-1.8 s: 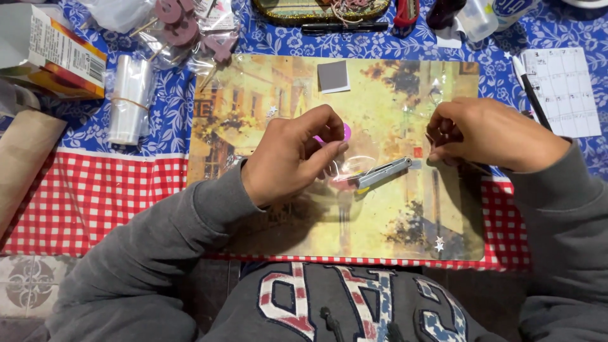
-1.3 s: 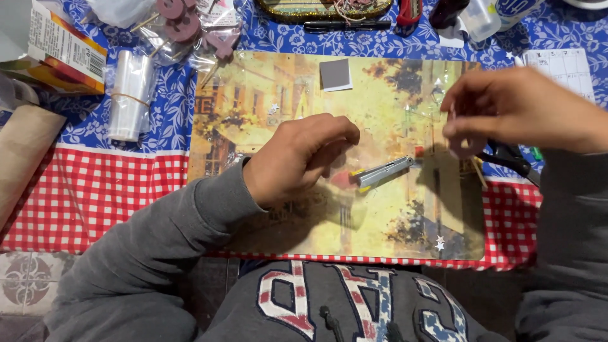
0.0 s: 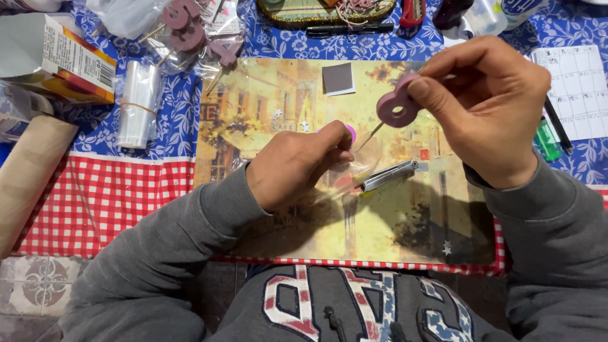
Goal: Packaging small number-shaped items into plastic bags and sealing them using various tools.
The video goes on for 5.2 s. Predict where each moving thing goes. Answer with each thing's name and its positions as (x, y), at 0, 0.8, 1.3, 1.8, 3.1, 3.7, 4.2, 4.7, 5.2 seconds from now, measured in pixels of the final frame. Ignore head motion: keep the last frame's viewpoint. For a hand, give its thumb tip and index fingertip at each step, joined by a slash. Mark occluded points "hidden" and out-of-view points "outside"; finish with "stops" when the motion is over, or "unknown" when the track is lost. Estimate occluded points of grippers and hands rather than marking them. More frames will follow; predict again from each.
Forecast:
mauve number 8 candle on a stick: (401, 103) (399, 102) (368, 135) (366, 126) (349, 154) (328, 169) (341, 142) (337, 150) (363, 133)
small clear plastic bag: (348, 173) (344, 177) (340, 178) (341, 177) (339, 175) (327, 183) (333, 160) (334, 155) (361, 136)
left hand: (346, 161)/(343, 145) (344, 165)/(345, 148) (349, 163)/(338, 151) (352, 162)/(341, 150) (342, 136)/(335, 133) (338, 132)/(329, 129) (340, 135)/(340, 118) (329, 120)/(332, 117) (335, 120)/(342, 114)
right hand: (416, 82)/(432, 68) (410, 87)/(424, 72) (380, 120)/(384, 105) (380, 115)/(386, 100) (359, 122)/(367, 116) (348, 162)/(352, 159) (367, 127)/(369, 116) (373, 115)/(396, 87) (399, 78)/(421, 71)

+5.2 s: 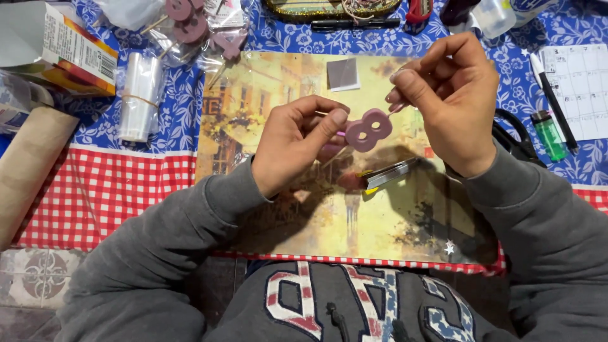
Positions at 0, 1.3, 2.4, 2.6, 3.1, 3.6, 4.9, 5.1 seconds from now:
mauve number 8 candle on a stick: (368, 130) (343, 107) (356, 99) (359, 114) (351, 126) (356, 141) (341, 189) (338, 206)
small clear plastic bag: (365, 133) (348, 104) (355, 115) (358, 122) (351, 136) (354, 146) (341, 183) (341, 194)
left hand: (339, 117)/(346, 111) (323, 103)/(324, 91) (368, 76)/(371, 69) (362, 69)/(361, 65) (322, 106)/(321, 91) (328, 109)/(332, 95) (340, 129)/(341, 115) (352, 142)/(356, 133)
right hand: (404, 75)/(427, 68) (385, 93)/(367, 85) (362, 137)/(339, 97) (360, 131)/(344, 104) (349, 138)/(343, 123) (349, 155)/(343, 138) (348, 188)/(338, 175) (348, 210)/(334, 197)

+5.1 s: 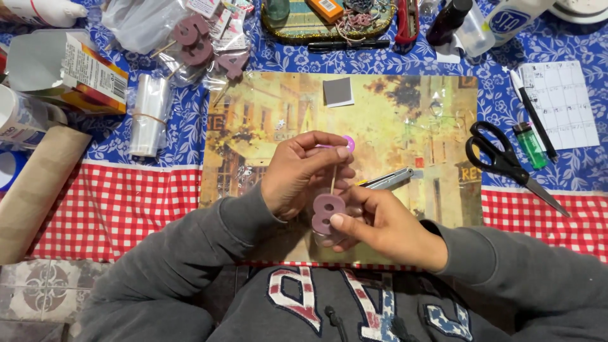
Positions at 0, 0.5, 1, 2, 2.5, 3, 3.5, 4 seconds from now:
small clear plastic bag: (331, 201) (335, 202) (329, 210) stops
green lighter: (530, 146) (530, 146) (527, 136) (393, 154) (398, 165) (395, 175) (393, 182) (387, 172)
left hand: (339, 151)/(343, 142) (344, 158)/(349, 156) (340, 161)/(349, 164) (342, 165)/(348, 166) (340, 160)/(347, 164) (340, 162)/(348, 165) (341, 162)/(349, 166) (343, 168)/(350, 171)
right hand: (337, 216)/(324, 204) (349, 223)/(338, 216) (519, 133)/(533, 124) (390, 142)/(363, 142) (392, 150)/(381, 144) (394, 159)/(387, 156) (391, 166)/(387, 163) (387, 157)/(383, 154)

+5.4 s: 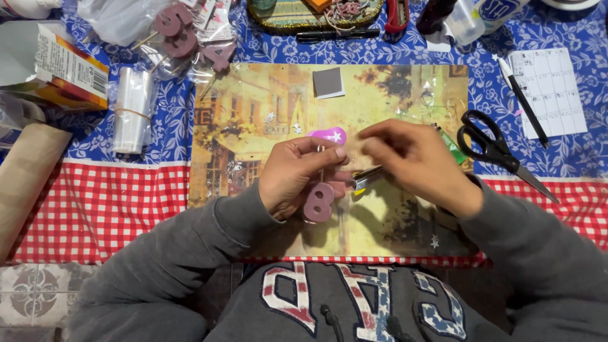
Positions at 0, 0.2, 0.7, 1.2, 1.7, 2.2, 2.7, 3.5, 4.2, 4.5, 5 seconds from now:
mauve number 8 candle on a stick: (319, 202) (319, 202) (319, 200) (333, 152) (371, 122) (391, 127) (375, 143) (381, 151) (379, 162) (372, 170) (341, 159)
small clear plastic bag: (325, 195) (325, 192) (325, 189) (330, 147) (358, 128) (378, 137) (364, 149) (368, 152) (370, 164) (364, 167) (341, 160)
left hand: (337, 150)/(340, 149) (337, 150)/(341, 151) (335, 148)/(339, 146) (304, 118)/(310, 112) (331, 144)/(341, 133) (348, 168)/(345, 130) (353, 179)/(352, 160) (340, 157)/(355, 152) (352, 176)/(357, 159) (360, 188)/(364, 164) (351, 168)/(355, 150)
right hand: (367, 147)/(363, 144) (348, 147)/(350, 158) (374, 109)/(358, 138) (348, 161)/(346, 149) (391, 117)/(388, 110) (407, 113)/(401, 102) (389, 134)/(393, 124) (383, 154)/(386, 138) (407, 151)/(395, 137) (390, 158)/(370, 113) (366, 155)/(352, 117)

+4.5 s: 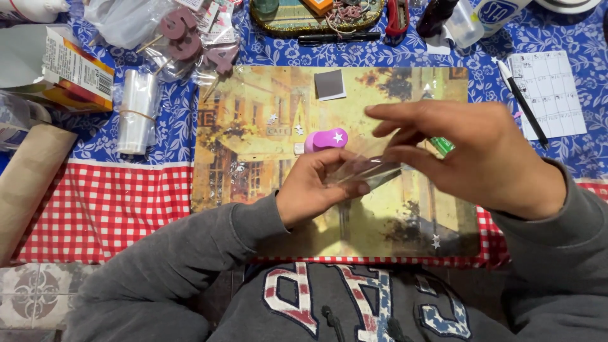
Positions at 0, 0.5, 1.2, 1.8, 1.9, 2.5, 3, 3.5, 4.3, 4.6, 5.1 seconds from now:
mauve number 8 candle on a stick: (373, 171) (342, 159) (364, 134) (358, 147) (356, 146) (354, 162) (340, 148) (334, 150) (335, 139) (339, 136) (333, 142)
small clear plastic bag: (366, 167) (342, 160) (358, 140) (359, 146) (358, 144) (350, 165) (339, 152) (334, 149) (333, 142) (335, 141) (330, 149)
left hand: (361, 189)/(366, 165) (352, 169)/(357, 151) (348, 168)/(349, 144) (353, 173)/(359, 152) (355, 173)/(360, 151) (350, 165)/(358, 150) (330, 132)/(343, 130) (330, 135)/(337, 128) (311, 123)/(319, 102) (323, 129)/(321, 110) (323, 122)/(323, 114)
right hand: (392, 158)/(371, 114) (367, 156)/(353, 117) (374, 134)/(372, 111) (376, 137)/(370, 111) (374, 140)/(369, 120) (364, 142)/(364, 126) (364, 127)/(361, 105) (360, 131)/(381, 105) (360, 126)/(361, 107) (362, 121)/(362, 105) (357, 126)/(356, 117)

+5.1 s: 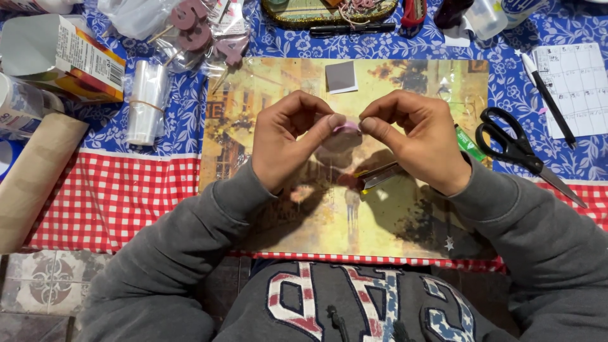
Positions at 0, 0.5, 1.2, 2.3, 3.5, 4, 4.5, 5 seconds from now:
mauve number 8 candle on a stick: (342, 141) (343, 144) (329, 137) (338, 157) (350, 168) (342, 171) stops
small clear plastic bag: (338, 147) (338, 150) (322, 145) (332, 168) (338, 178) (333, 181) stops
folded paper label card: (341, 77) (341, 77) (341, 77) (352, 124) (359, 129) stops
left hand: (332, 120)/(332, 112) (330, 116)/(334, 110) (315, 101)/(320, 97) (330, 125)/(337, 119) (335, 135)/(343, 134) (333, 133)/(340, 135) (337, 140)/(340, 137) (338, 142)/(340, 138)
right hand: (366, 124)/(365, 115) (368, 123)/(364, 113) (352, 71)/(354, 38) (364, 130)/(363, 111) (362, 137)/(363, 115) (362, 138)/(360, 119) (361, 138)/(359, 116) (360, 143)/(350, 103)

